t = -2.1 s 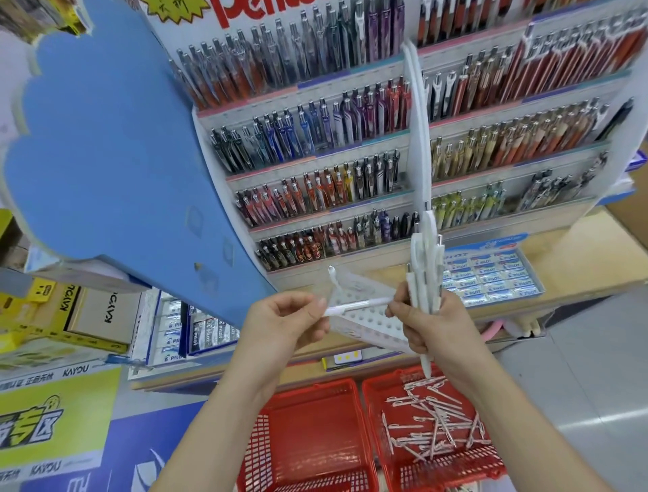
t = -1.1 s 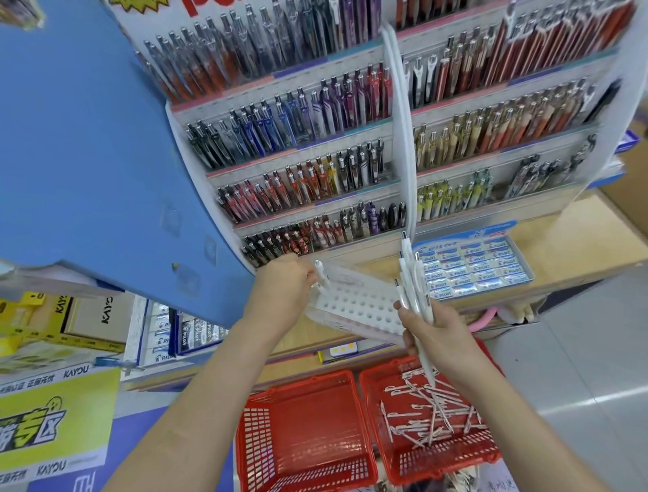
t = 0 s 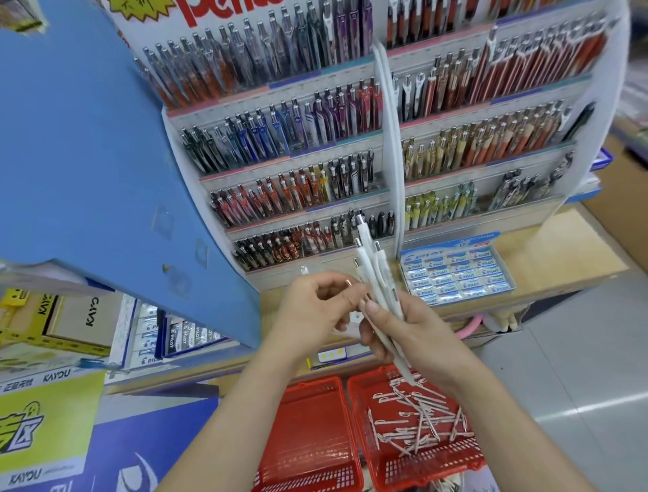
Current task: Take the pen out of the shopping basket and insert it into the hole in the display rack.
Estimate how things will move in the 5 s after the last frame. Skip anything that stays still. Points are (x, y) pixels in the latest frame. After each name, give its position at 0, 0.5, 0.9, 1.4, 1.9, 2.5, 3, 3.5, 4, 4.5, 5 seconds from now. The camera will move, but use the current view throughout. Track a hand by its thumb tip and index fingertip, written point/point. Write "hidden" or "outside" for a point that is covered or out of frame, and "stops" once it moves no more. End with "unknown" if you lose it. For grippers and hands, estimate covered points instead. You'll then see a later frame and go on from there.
bunch of white pens: (380, 286) (375, 278) (381, 299) (380, 300) (386, 290) (381, 288) (388, 274) (394, 295) (395, 295) (392, 294) (388, 290)
white pen: (367, 309) (327, 293) (299, 293) (302, 296) (304, 298) hidden hidden hidden hidden hidden hidden
white pen: hidden hidden hidden hidden hidden (362, 312) (325, 283) (310, 282) (313, 287) hidden hidden
white pen: hidden hidden hidden hidden hidden hidden hidden hidden (376, 302) (366, 302) (324, 299)
left hand: (362, 286)/(362, 294) (302, 266)/(304, 266) (288, 272)/(292, 271) (298, 286)/(300, 282) (304, 289)/(303, 286) (330, 279)/(335, 278) (289, 261)/(293, 258) (308, 261)/(310, 263) (314, 267)/(311, 258) (313, 268)/(310, 263) (292, 285)/(300, 282)
right hand: (365, 302)/(358, 309) (357, 307)/(363, 317) (381, 317)/(388, 327) (385, 318)/(386, 315) (386, 311)/(387, 318) (373, 308)/(368, 321) (374, 297)/(378, 314) (391, 310)/(386, 320) (390, 307)/(391, 331) (388, 314)/(388, 330) (387, 303)/(393, 323)

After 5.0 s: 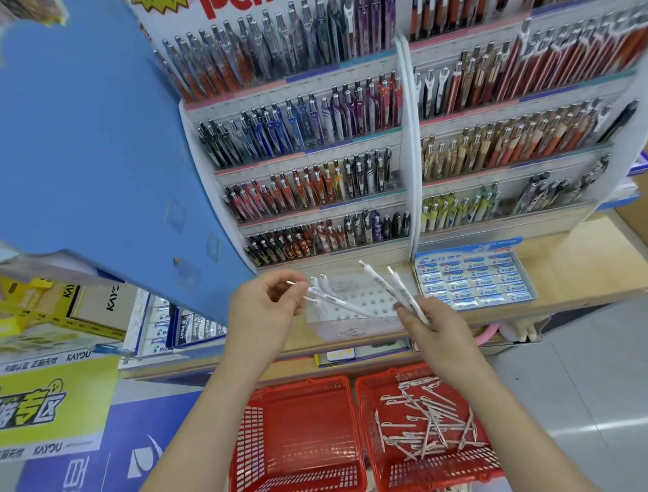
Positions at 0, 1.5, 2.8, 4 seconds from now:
clear perforated pen holder: (354, 306) (349, 325) (351, 315) (352, 309)
bunch of white pens: (399, 293) (399, 320) (397, 308) (398, 296)
white pen: (332, 300) (308, 307) hidden hidden
left hand: (301, 283)/(309, 281) (298, 297)/(296, 297) (299, 287)/(297, 296) (306, 267)/(307, 268)
right hand: (398, 307)/(403, 328) (397, 336)/(396, 366) (392, 319)/(397, 345) (409, 310)/(390, 308)

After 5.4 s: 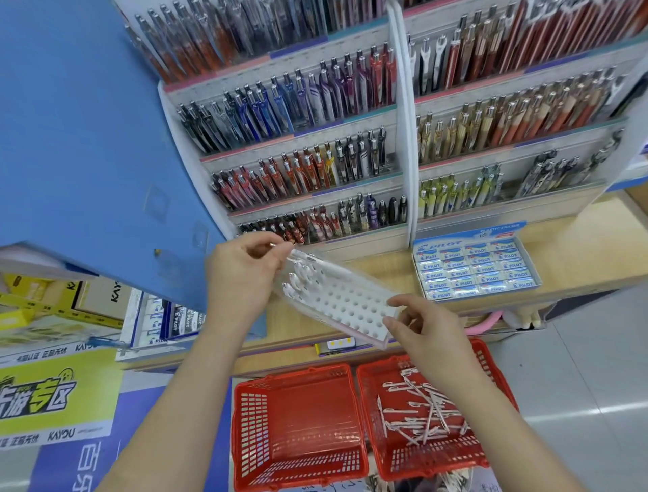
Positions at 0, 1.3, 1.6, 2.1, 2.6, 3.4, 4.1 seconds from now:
bunch of white pens: hidden hidden hidden hidden (434, 403) (453, 403) (529, 418)
left hand: (289, 243)/(290, 243) (308, 249)/(313, 240) (370, 352)/(383, 342) (412, 422)/(419, 423) (405, 422)/(409, 407) (437, 402)/(441, 407) (500, 400)/(509, 412)
right hand: (384, 317)/(385, 307) (420, 316)/(414, 306) (493, 374)/(484, 367) (480, 420)/(477, 416) (450, 406)/(443, 385) (443, 392)/(442, 401) (501, 409)/(492, 416)

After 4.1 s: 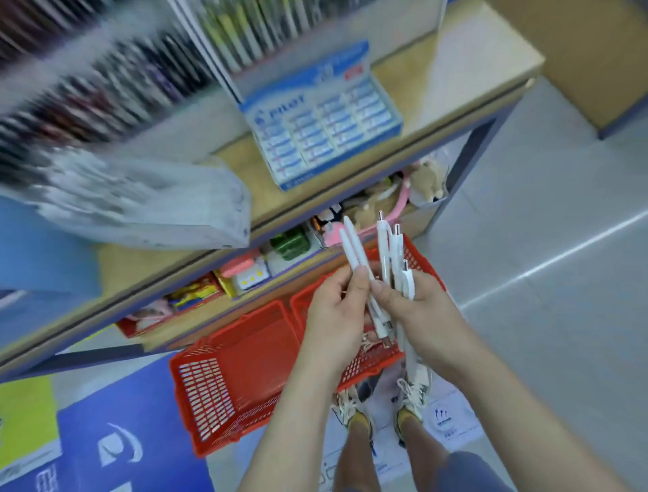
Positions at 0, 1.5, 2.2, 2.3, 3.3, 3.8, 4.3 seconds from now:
bunch of white pens: (395, 274) (209, 166) (221, 154) (222, 153) (97, 113) (109, 95) (92, 109)
white pen: hidden hidden hidden hidden (97, 135) outside (34, 179)
left hand: (367, 266)/(383, 278) outside (17, 135)/(33, 134) (17, 136)/(33, 135) (91, 113)/(125, 132) outside/(3, 100) (38, 188)/(48, 167)
right hand: (369, 277)/(359, 288) (190, 177)/(209, 188) (218, 183)/(231, 191) (220, 181)/(233, 188) (82, 119)/(88, 163) (97, 68)/(99, 130) (50, 149)/(82, 170)

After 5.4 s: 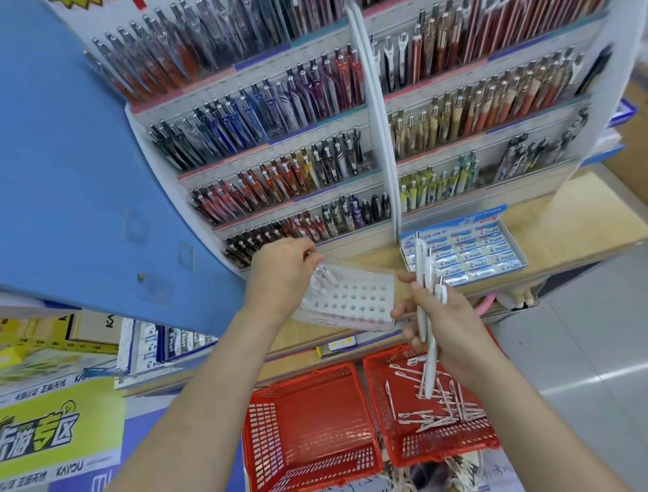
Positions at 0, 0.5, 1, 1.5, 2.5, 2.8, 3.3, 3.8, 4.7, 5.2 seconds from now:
bunch of white pens: (427, 299) (419, 297) (409, 301) (433, 314) (420, 315) (433, 351) (440, 325) (441, 321) hidden hidden
white pen: hidden (397, 280) (361, 287) (309, 269) hidden hidden hidden hidden hidden hidden
white pen: hidden hidden hidden hidden (399, 288) (386, 304) (303, 273) (321, 279) hidden hidden
white pen: hidden hidden hidden hidden hidden hidden hidden hidden (396, 305) (317, 276)
left hand: (321, 246)/(315, 248) (335, 255)/(326, 255) (344, 266)/(344, 262) (298, 249)/(301, 248) (343, 252)/(334, 246) (364, 273)/(369, 266) (295, 256)/(301, 258) (322, 262)/(319, 261) (368, 273)/(370, 269) (278, 252)/(281, 252)
right hand: (411, 281)/(396, 276) (398, 285)/(382, 285) (372, 303)/(367, 295) (415, 294)/(402, 278) (400, 292)/(377, 299) (385, 303)/(366, 319) (436, 311)/(424, 288) (425, 286)/(407, 282) (398, 298)/(377, 322) (391, 277)/(384, 277)

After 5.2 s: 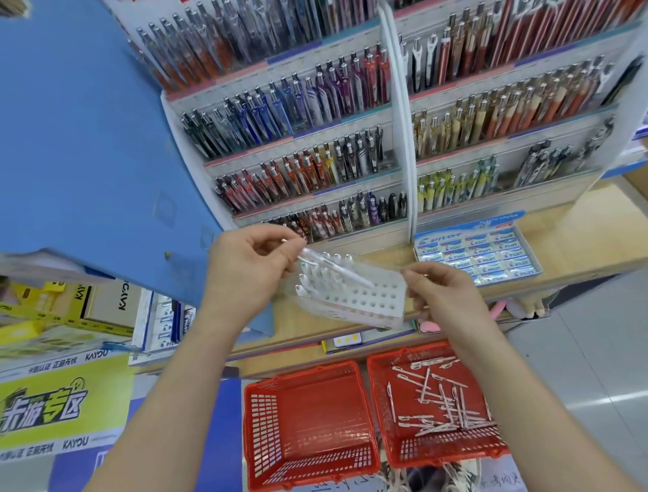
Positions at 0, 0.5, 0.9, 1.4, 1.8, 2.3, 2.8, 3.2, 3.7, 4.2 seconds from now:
white pen: (334, 266) (309, 284) (318, 287) hidden hidden hidden hidden hidden hidden hidden
bunch of white pens: hidden hidden hidden hidden (451, 400) (451, 400) (451, 400) (447, 389) (463, 394) (596, 407)
left hand: (297, 240)/(301, 240) (309, 266)/(307, 270) (319, 272)/(314, 275) (314, 271)/(314, 276) (383, 370)/(392, 365) (414, 403)/(417, 406) (427, 400)/(425, 383) (423, 389)/(424, 385) (442, 400)/(445, 404) (541, 436)/(532, 450)
right hand: (405, 273)/(398, 273) (391, 291)/(403, 283) (398, 293)/(407, 289) (417, 302)/(406, 303) (494, 376)/(489, 372) (485, 423)/(487, 419) (451, 402)/(454, 398) (451, 401)/(458, 389) (457, 395)/(459, 403) (527, 396)/(520, 401)

